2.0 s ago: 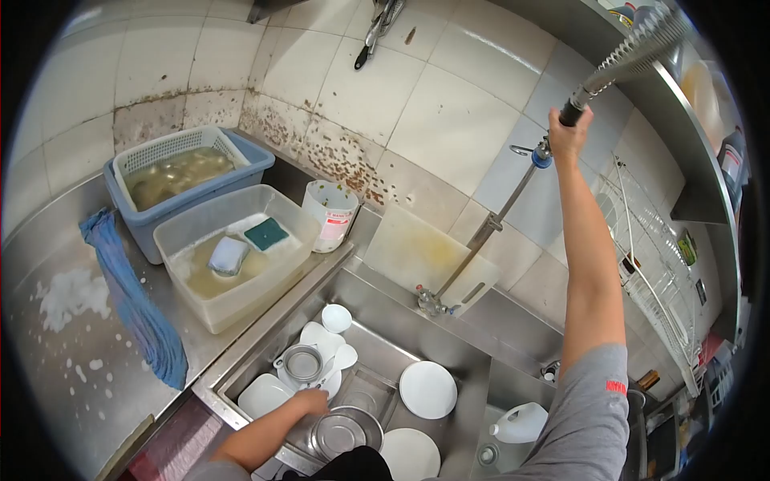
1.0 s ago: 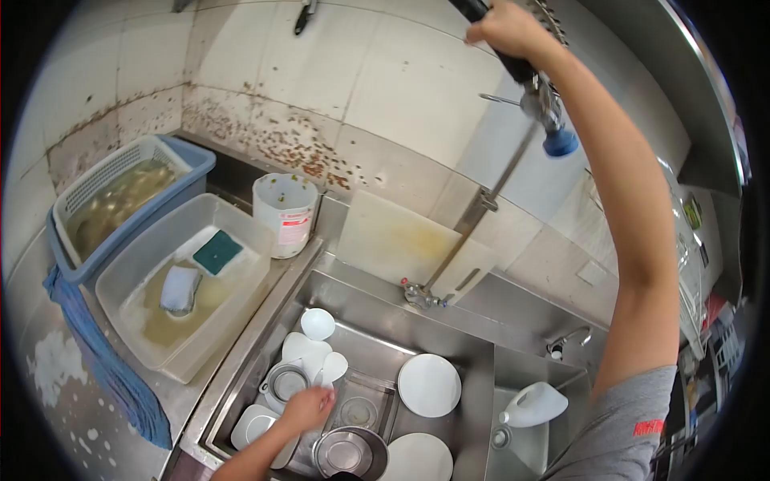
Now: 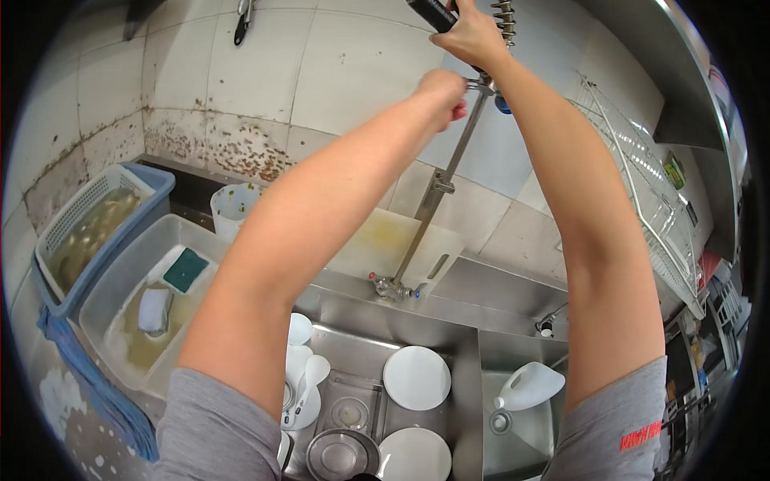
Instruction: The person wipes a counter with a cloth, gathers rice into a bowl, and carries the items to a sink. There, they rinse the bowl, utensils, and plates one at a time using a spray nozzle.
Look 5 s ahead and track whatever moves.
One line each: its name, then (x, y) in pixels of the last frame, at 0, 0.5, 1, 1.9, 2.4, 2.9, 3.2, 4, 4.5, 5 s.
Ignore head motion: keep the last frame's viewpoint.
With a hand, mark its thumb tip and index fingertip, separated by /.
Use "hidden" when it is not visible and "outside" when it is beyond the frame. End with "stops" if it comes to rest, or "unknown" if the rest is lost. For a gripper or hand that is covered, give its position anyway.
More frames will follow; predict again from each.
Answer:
spray nozzle with black grip and blue tip: (479, 54) (449, 82) hidden hidden hidden hidden hidden hidden hidden hidden
large steel pot: (342, 456) (342, 456) (394, 421) (443, 379) (384, 367) (368, 412) (388, 433) (383, 410) (358, 400) (369, 395)
small metal bowl: (273, 391) (273, 391) (273, 391) (274, 388) (333, 368) (381, 424) (400, 427) (402, 420) hidden hidden
bunch of white rice paddles: (303, 376) (303, 376) (303, 376) (303, 376) (303, 376) (303, 376) (293, 374) (368, 371) (389, 418) (411, 428)
left hand: (464, 79)/(465, 89) (440, 140)/(434, 146) unknown
right hand: (440, 31)/(454, 9) (395, 69)/(395, 32) unknown

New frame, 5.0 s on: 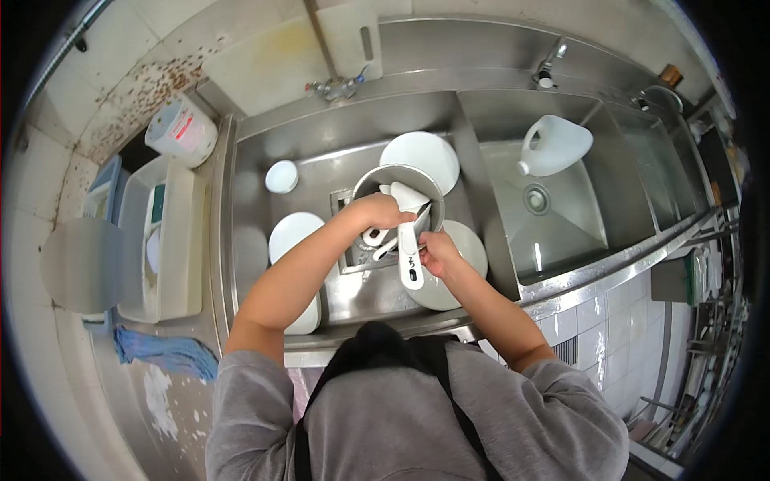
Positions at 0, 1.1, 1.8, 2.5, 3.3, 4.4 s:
large steel pot: (398, 207) (594, 183) (543, 122) (523, 117) (530, 113) (482, 101)
small metal bowl: hidden (586, 181) (536, 132) hidden hidden hidden
bunch of white rice paddles: (402, 222) (584, 200) (535, 137) (518, 127) (523, 110) (412, 129)
curved chrome faucet: (551, 61) (541, 45) (553, 47) (554, 47) (550, 56) (550, 56)
left hand: (415, 218)/(387, 218) (559, 97)/(560, 87) (535, 98)/(521, 99) (520, 136)/(510, 131) (528, 136)/(518, 131) (462, 113)/(427, 134)
right hand: (421, 238)/(424, 223) (607, 210)/(605, 203) (567, 135)/(556, 125) (523, 65)/(523, 69) (555, 109)/(569, 107) (484, 126)/(487, 117)

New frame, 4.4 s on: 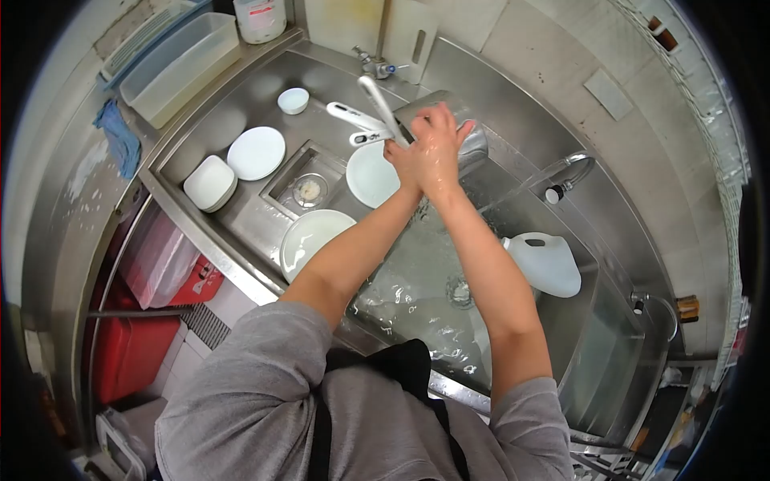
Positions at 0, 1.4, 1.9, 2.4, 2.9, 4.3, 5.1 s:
large steel pot: (443, 135) (350, 202) (241, 219) (121, 269) (120, 259) (142, 319) (137, 311)
small metal bowl: hidden (358, 221) (260, 224) (131, 255) hidden hidden hidden
bunch of white rice paddles: (377, 120) (350, 181) (242, 198) (117, 254) (109, 246) (125, 312) (120, 303)
round metal drain strainer: (309, 190) (309, 190) (309, 190) (309, 190) (309, 190) (308, 188) (283, 192)
left hand: (421, 136)/(390, 138) (322, 202)/(294, 166) (214, 248)/(215, 240) (114, 301)/(113, 289) (107, 292)/(110, 284) (135, 351)/(136, 347) (131, 344)/(132, 338)
right hand: (408, 141)/(417, 136) (383, 206)/(389, 199) (299, 193)/(298, 190) (282, 197)/(288, 199) (516, 195)/(519, 201) (301, 204)/(307, 199) (277, 200)/(278, 199)

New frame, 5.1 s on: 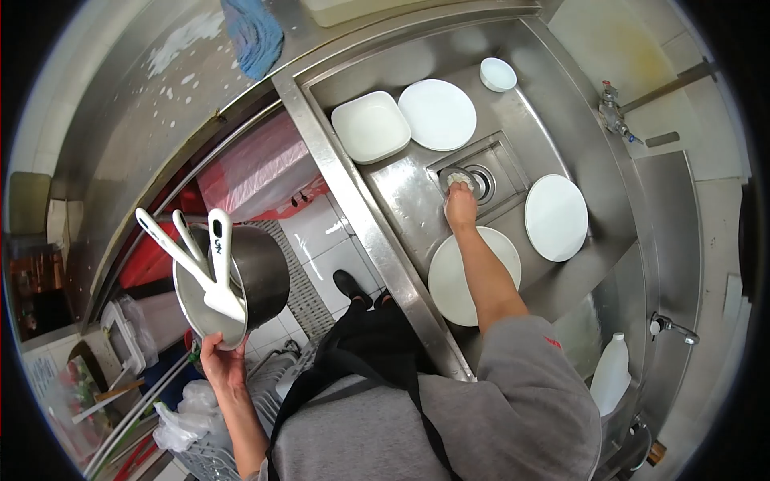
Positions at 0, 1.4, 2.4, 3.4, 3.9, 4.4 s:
large steel pot: (231, 284) (203, 180) (235, 236) (359, 68) (537, 114) (520, 117)
bunch of white rice paddles: (205, 267) (183, 157) (215, 216) (352, 35) (541, 100) (521, 100)
round metal drain strainer: (458, 183) outside hidden hidden hidden hidden
left hand: (218, 334)/(216, 315) (179, 240)/(182, 219) (208, 289)/(207, 262) (284, 86)/(298, 71) (511, 109)/(509, 110) (505, 116)/(495, 117)
right hand: (452, 192)/(453, 190) (566, 21)/(567, 26) (477, 171)/(477, 172) unknown

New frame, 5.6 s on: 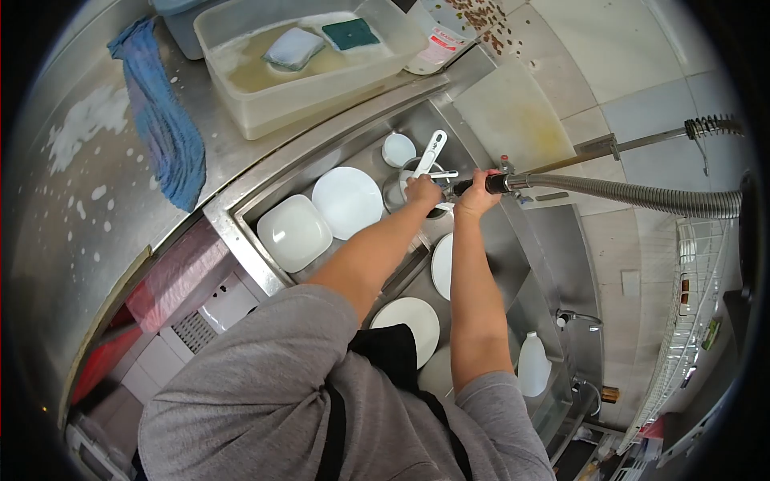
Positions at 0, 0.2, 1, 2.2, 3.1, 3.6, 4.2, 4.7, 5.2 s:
spray nozzle with black grip and blue tip: (469, 186) (469, 186) (467, 186) (454, 144) (444, 136) (448, 135) (448, 138) (468, 181) (492, 175)
bunch of white rice paddles: (426, 166) (427, 165) (425, 169) (425, 187) stops
left hand: (432, 185)/(430, 181) (436, 184)/(443, 181) (416, 188)/(423, 185) (205, 398)/(208, 397) (200, 406)/(203, 405) (201, 406)/(204, 404) (152, 351)/(152, 346) (298, 249)/(302, 242) (310, 260)/(312, 249)
right hand: (477, 170)/(488, 171) (476, 169)/(487, 171) (477, 168)/(488, 171) (462, 121)/(466, 119) (449, 114)/(453, 105) (453, 114)/(459, 107) (450, 116)/(457, 110) (471, 160)/(479, 155) (500, 152)/(508, 154)

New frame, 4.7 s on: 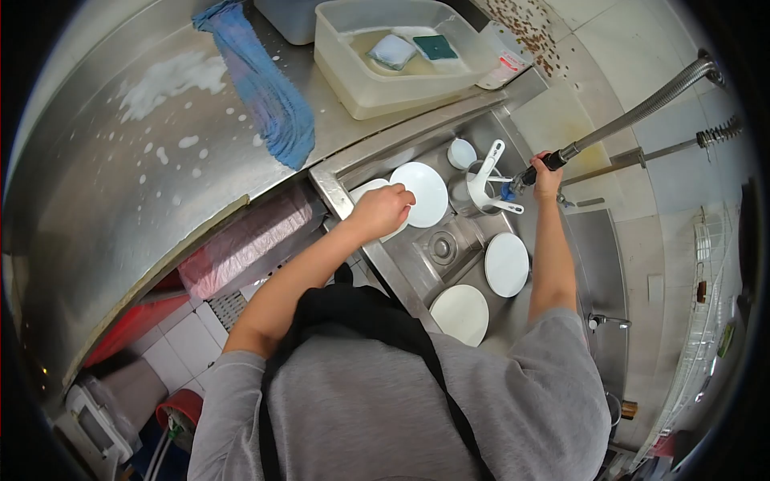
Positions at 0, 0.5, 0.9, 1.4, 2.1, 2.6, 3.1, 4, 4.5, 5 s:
spray nozzle with black grip and blue tip: (531, 176) (549, 171) (548, 170) (547, 160) (543, 184) (544, 173) stops
left hand: (405, 210)/(407, 205) (403, 227)/(404, 219) stops
right hand: (533, 159)/(540, 155) (555, 153)/(561, 155) (557, 150)/(564, 154) (557, 138)/(563, 141) (552, 164)/(559, 167) (555, 154)/(560, 156) stops

